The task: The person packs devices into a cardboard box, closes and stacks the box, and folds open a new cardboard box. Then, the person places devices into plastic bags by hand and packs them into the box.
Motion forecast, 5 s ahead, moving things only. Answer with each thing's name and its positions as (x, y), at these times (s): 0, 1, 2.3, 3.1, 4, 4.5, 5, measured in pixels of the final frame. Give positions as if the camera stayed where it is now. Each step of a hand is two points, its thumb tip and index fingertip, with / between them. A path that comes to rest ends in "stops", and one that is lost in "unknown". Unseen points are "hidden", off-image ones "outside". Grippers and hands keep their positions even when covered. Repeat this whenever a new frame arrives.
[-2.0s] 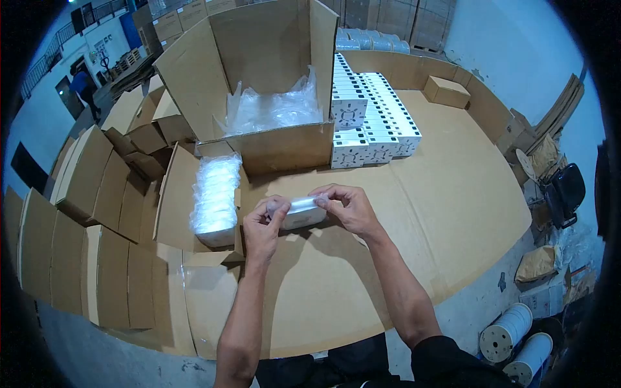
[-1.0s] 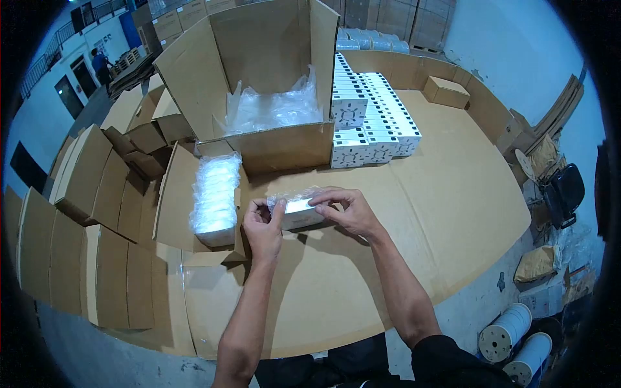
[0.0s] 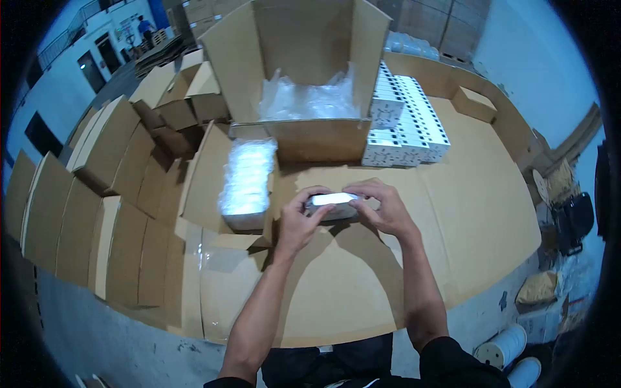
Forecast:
white device in clear plastic bag: (334, 206) (258, 186) (235, 228) (243, 228) stops
small white device: hidden hidden hidden (443, 156) (437, 161) (436, 177) (365, 192)
left hand: (331, 206)/(327, 191) (301, 310)/(285, 281) (295, 308)/(280, 282) (352, 228)/(351, 204) (356, 215)/(355, 193) (354, 218)/(349, 195) (323, 210)/(322, 199)
right hand: (357, 202)/(348, 192) (287, 197)/(287, 178) (250, 236)/(245, 226) (424, 177)/(424, 159) (441, 171)/(444, 154) (439, 183)/(442, 171) (374, 197)/(374, 183)

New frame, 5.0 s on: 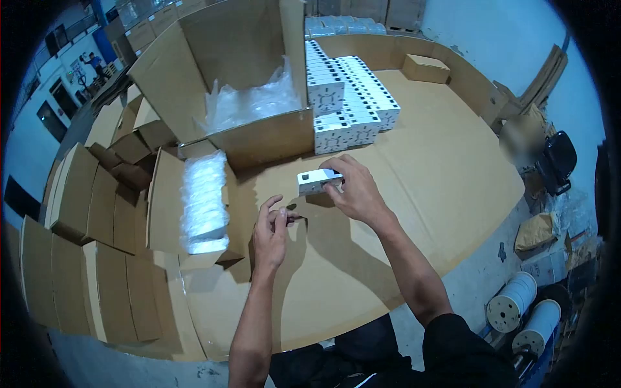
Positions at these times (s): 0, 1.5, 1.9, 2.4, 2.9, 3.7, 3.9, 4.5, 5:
small white device: (318, 181) (289, 184) stops
clear plastic bag: hidden hidden hidden hidden (263, 107) (249, 75) (264, 141) (299, 248) (299, 236)
left hand: (282, 209)/(280, 198) (281, 202)/(268, 183) (278, 207)/(255, 190) (248, 86)/(243, 84) (260, 127)/(254, 113) (226, 67)/(228, 72) (244, 135)/(246, 139) (277, 223)/(279, 224) (262, 216)/(268, 225)
right hand: (330, 184)/(327, 170) (312, 193)/(310, 173) (323, 194)/(314, 173) (332, 187)/(321, 173) (330, 186)/(322, 174) (328, 184)/(325, 175) (332, 189)/(329, 183) (298, 213)/(299, 212) (312, 195)/(310, 197)

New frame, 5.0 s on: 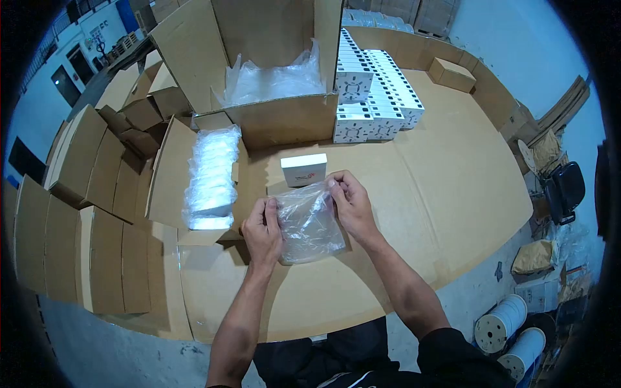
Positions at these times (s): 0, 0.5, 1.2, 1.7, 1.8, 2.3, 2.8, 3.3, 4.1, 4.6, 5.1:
clear plastic bag: (308, 224) (313, 223) (308, 215) (317, 208) (328, 179) (307, 216) (305, 218) (310, 215) (307, 222) (301, 216) (301, 215)
left hand: (272, 199)/(277, 209) (270, 197)/(277, 198) (272, 199)/(285, 208) (273, 204)/(288, 214) (274, 203)/(283, 207) (285, 204)/(288, 212) (277, 200)/(283, 207) (309, 214)/(294, 208) (306, 222)/(293, 211) (304, 218)/(286, 207) (313, 230)/(293, 211)
right hand: (327, 183)/(324, 185) (321, 200)/(326, 200) (339, 184)/(335, 174) (336, 201)/(331, 190) (344, 187)/(340, 187) (320, 198)/(316, 209) (322, 191)/(318, 197) (333, 184)/(330, 190) (299, 218)/(299, 199) (298, 193)/(296, 178) (298, 197)/(302, 195)

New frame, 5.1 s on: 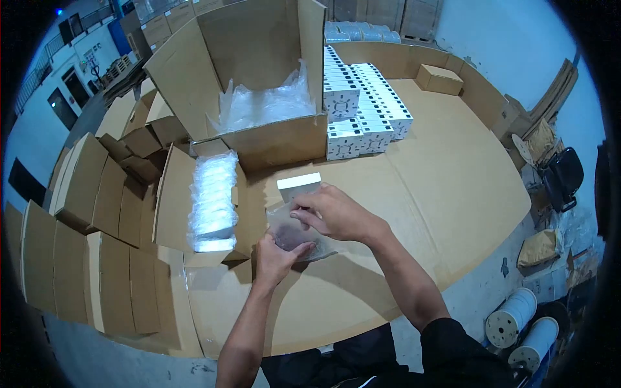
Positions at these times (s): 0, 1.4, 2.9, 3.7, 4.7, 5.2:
small white device: (299, 186) (306, 165) (300, 211) (296, 205) (295, 207) (300, 211)
clear plastic bag: (300, 233) (302, 226) (303, 225) (297, 209) (293, 201) (297, 208)
left hand: (312, 246)/(292, 229) (310, 245)/(296, 227) (299, 230)/(291, 220) (272, 198)/(279, 198) (263, 195)/(273, 185) (287, 206)/(288, 201)
right hand: (295, 216)/(299, 214) (327, 171)/(331, 159) (313, 196)/(314, 188) (317, 180)/(316, 180) (305, 200)/(306, 182) (312, 199)/(309, 198)

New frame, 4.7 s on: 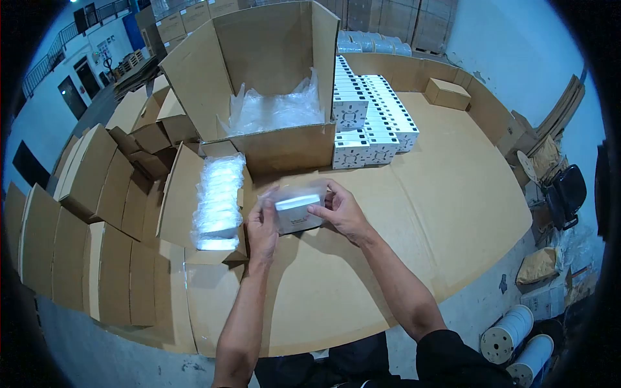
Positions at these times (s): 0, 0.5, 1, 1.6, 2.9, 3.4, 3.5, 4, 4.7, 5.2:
small white device: (299, 212) (303, 216) (304, 216) (306, 217) (299, 212) (216, 215) (218, 215) (203, 227) hidden hidden
clear plastic bag: (297, 207) (301, 213) (302, 213) (303, 216) (297, 212) (214, 215) (215, 215) (201, 226) hidden hidden
left hand: (268, 198)/(279, 190) (291, 211)/(292, 206) (285, 206)/(280, 212) (284, 211)/(273, 200) (299, 246)/(279, 219) (278, 324)/(264, 299) (278, 324)/(264, 298) (277, 323)/(264, 299) (278, 323)/(264, 298) (256, 259)/(187, 262)
right hand: (309, 206)/(311, 188) (315, 205)/(313, 205) (317, 203)/(319, 196) (312, 218)/(305, 204) (321, 210)/(314, 198) (243, 223)/(242, 206) (243, 224)/(243, 206) (231, 235)/(205, 217) (218, 268)/(206, 229) (272, 241)/(255, 196)

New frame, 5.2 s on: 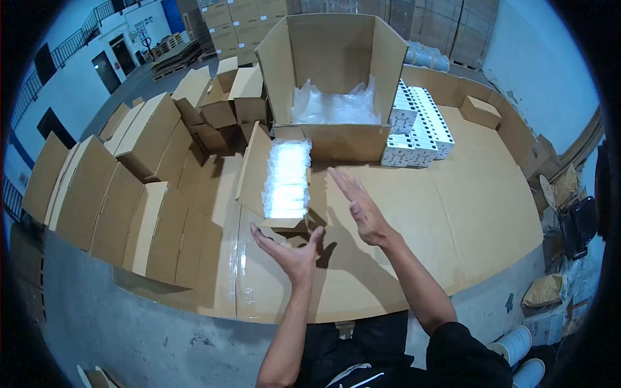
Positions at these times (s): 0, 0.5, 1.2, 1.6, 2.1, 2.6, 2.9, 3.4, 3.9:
long cardboard box with lid: (283, 183) (283, 186) (338, 246) (344, 243) (345, 243) (344, 245) (347, 247) stops
left hand: (316, 229)/(253, 226) (305, 213)/(260, 210) (307, 275)/(284, 242) (332, 271)/(294, 233) (328, 264)/(311, 238) (323, 263)/(310, 243) (330, 268)/(308, 240) (322, 273)/(306, 242) (315, 267)/(309, 245)
right hand: (350, 207)/(332, 173) (378, 244)/(371, 216) (385, 296)/(393, 263) (367, 272)/(373, 247) (369, 264)/(369, 250) (380, 268)/(360, 266) (381, 272)/(371, 264) (374, 281)/(379, 265) (380, 267)/(386, 258)

